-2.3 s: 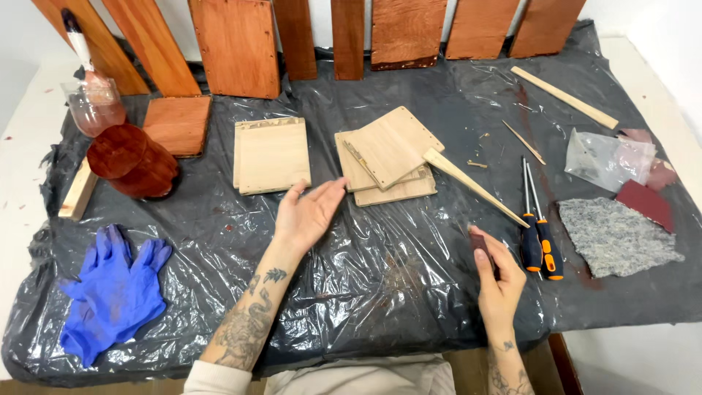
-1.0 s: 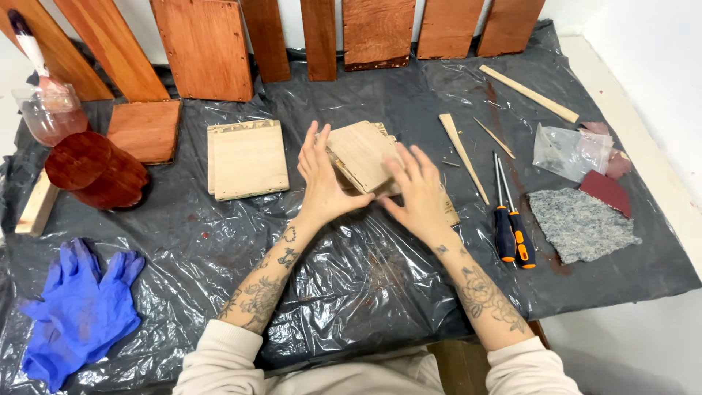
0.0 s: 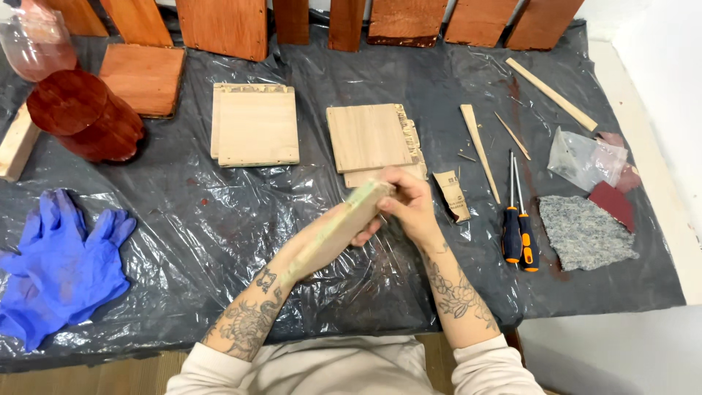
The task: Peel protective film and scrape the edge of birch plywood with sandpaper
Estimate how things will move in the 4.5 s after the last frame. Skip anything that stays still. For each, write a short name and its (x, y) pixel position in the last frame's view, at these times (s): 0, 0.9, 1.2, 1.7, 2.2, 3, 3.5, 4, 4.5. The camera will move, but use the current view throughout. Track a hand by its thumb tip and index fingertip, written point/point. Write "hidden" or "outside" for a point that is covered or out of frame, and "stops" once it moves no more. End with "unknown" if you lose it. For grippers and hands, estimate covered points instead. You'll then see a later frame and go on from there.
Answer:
square birch plywood piece with ragged edge: (338, 230) (374, 200) (381, 199) (377, 200) (377, 199) (380, 197) (381, 194) (384, 196) (387, 193)
short thin wood veneer strip: hidden hidden hidden (375, 199) (370, 197) (363, 198) (361, 197) (360, 210) hidden
left hand: (374, 197)/(379, 210) (367, 212)/(361, 195) (365, 210)/(360, 195) (364, 210)/(358, 199) (361, 208)/(353, 198) (362, 205)/(353, 194) (360, 203)/(351, 193) (365, 207)/(354, 198) (360, 208)/(349, 200)
right hand: (374, 204)/(368, 182) (390, 193)/(398, 189) (386, 195)/(399, 195) (386, 196)/(394, 199) (381, 199)/(390, 199) (378, 207)/(385, 209) (373, 207)/(378, 211) (367, 226)/(372, 227) (340, 229)/(335, 227)

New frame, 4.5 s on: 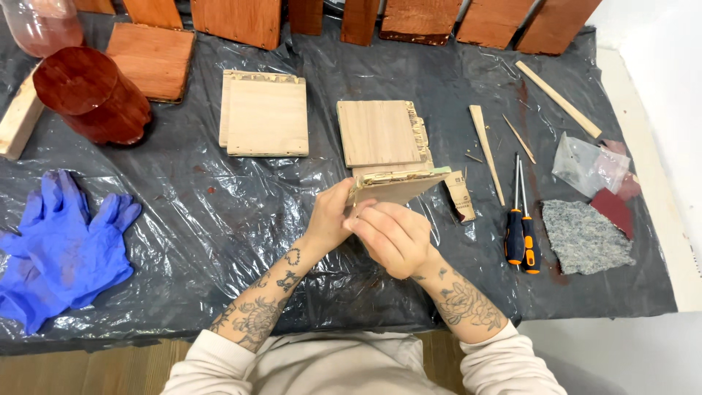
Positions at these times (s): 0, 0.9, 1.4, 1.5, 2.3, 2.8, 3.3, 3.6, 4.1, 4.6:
short thin wood veneer strip: hidden hidden hidden hidden (392, 204) (446, 181) (443, 128) stops
left hand: (369, 201)/(359, 193) (371, 200)/(361, 191) (368, 197)/(356, 190) (372, 197)/(359, 188) (378, 209)/(381, 188) (374, 204)/(373, 181) (375, 205)/(374, 184) (382, 215)/(382, 194) stops
right hand: (357, 220)/(351, 218) (368, 265)/(357, 262) (471, 138)/(475, 132) (465, 141)/(463, 128) (392, 202)/(399, 198) (451, 183)/(446, 182) (448, 149)/(474, 123) (377, 214)/(392, 201) (373, 206)/(390, 202) (389, 203)/(394, 208)

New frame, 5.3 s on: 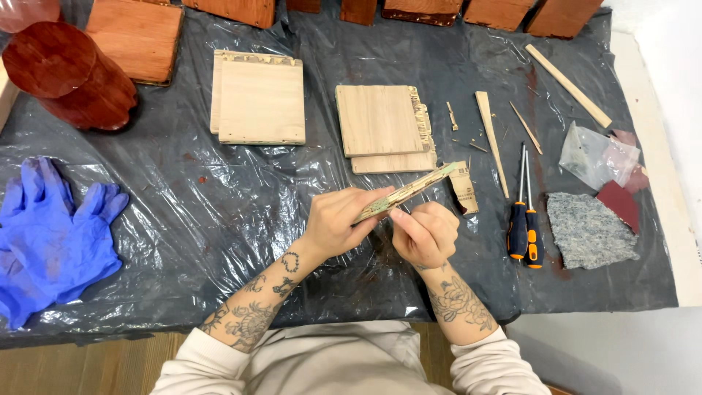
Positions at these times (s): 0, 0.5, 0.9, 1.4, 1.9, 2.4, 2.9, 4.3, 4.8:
square birch plywood piece with ragged edge: (408, 192) (408, 191) (408, 193) (404, 191) (404, 189) (400, 194) (379, 182) (383, 190) (384, 190)
curled thin wood veneer strip: hidden hidden (401, 208) (408, 205) (414, 202) (452, 177) (504, 135) (462, 127) (462, 127)
left hand: (384, 213)/(387, 194) (383, 213)/(387, 194) (383, 215)/(386, 198) (383, 212)/(380, 199) (384, 210)/(377, 201) (379, 207)/(369, 201) (361, 185)/(354, 178) (369, 200)/(358, 198) (371, 202)/(358, 199)
right hand: (396, 202)/(394, 211) (391, 205)/(391, 208) (390, 215)/(390, 214) (402, 219)/(400, 220) (424, 216)/(416, 220) (481, 180)/(470, 178) (524, 131)/(524, 128) (385, 179)/(406, 165) (401, 178)/(408, 175)

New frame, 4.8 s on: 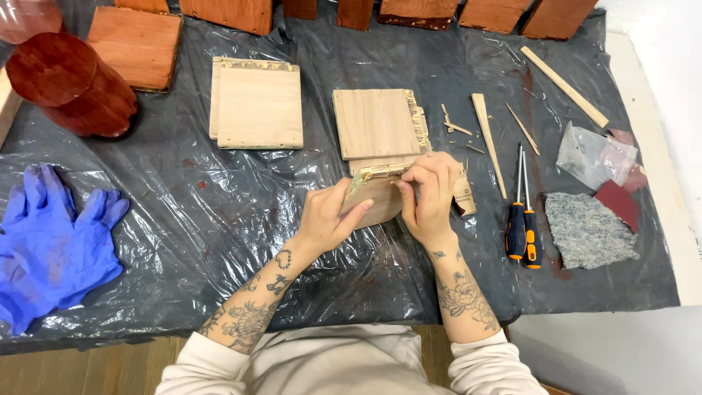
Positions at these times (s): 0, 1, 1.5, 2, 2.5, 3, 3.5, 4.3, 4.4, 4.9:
tiny wood splinter: hidden hidden hidden hidden hidden hidden hidden (399, 175) (406, 178) (438, 123)
left hand: (369, 204)/(356, 201) (365, 202)/(353, 196) (362, 188)/(352, 187) (363, 194)/(351, 192) (365, 201)/(354, 198) (364, 200)/(354, 198) (361, 192)/(350, 192) (362, 200)/(350, 199) stops
right hand: (397, 180)/(404, 178) (406, 171)/(411, 183) (380, 172)/(387, 150) (388, 168)/(397, 155) (399, 169)/(404, 167) (402, 168)/(420, 158) (389, 169)/(401, 156) (399, 175)/(402, 171) (406, 175)/(408, 173) (459, 144)/(458, 126)

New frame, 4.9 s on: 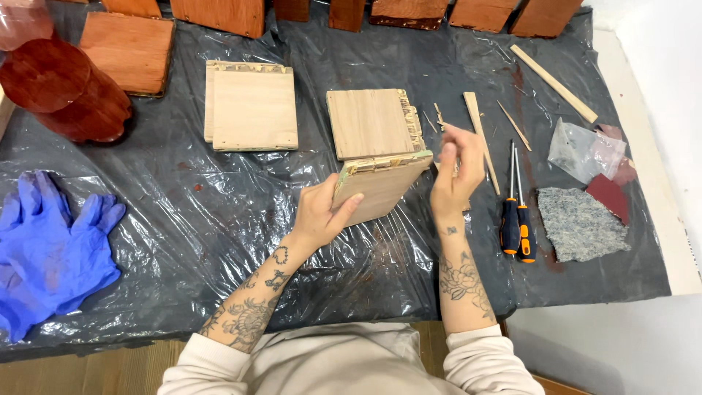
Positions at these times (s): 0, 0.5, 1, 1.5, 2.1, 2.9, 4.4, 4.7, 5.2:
square birch plywood piece with ragged edge: (378, 187) (366, 175) (374, 177) (377, 181) (380, 185) (378, 183) (372, 181) stops
right hand: (452, 141)/(450, 124) (394, 157)/(414, 138) (382, 173)/(387, 164) (386, 181)/(391, 175) (386, 186)/(393, 181) (388, 186)/(391, 179) (393, 168)/(402, 171) (412, 162)/(414, 159) (451, 134)/(514, 116)

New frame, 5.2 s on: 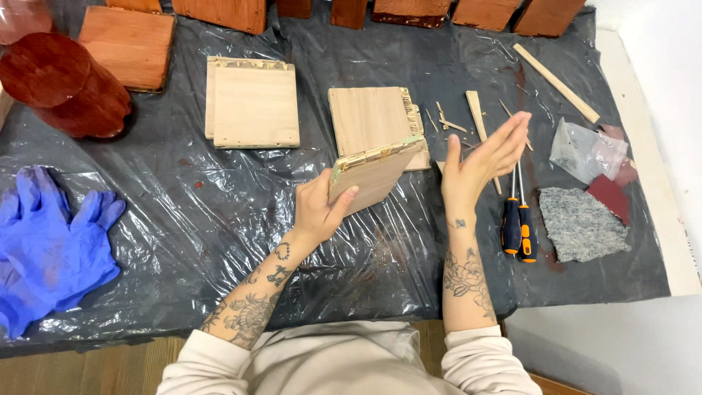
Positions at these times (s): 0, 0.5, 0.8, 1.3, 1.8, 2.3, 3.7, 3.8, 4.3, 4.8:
square birch plywood piece with ragged edge: (374, 174) (377, 177) (381, 178) (392, 187) (393, 186) (379, 176) stops
left hand: (354, 188)/(343, 188) (361, 196)/(350, 189) (364, 202)/(356, 192) (374, 207)/(368, 198) (376, 207)/(371, 197) (363, 200)/(354, 192) stops
right hand: (453, 132)/(517, 114) (398, 163)/(415, 154) (409, 161)/(417, 160) (423, 172)/(424, 171) (427, 171)/(424, 170) (402, 161)/(419, 155) (439, 151)/(435, 151) (441, 149)/(435, 149) (462, 140)/(482, 116) (404, 163)/(424, 163)

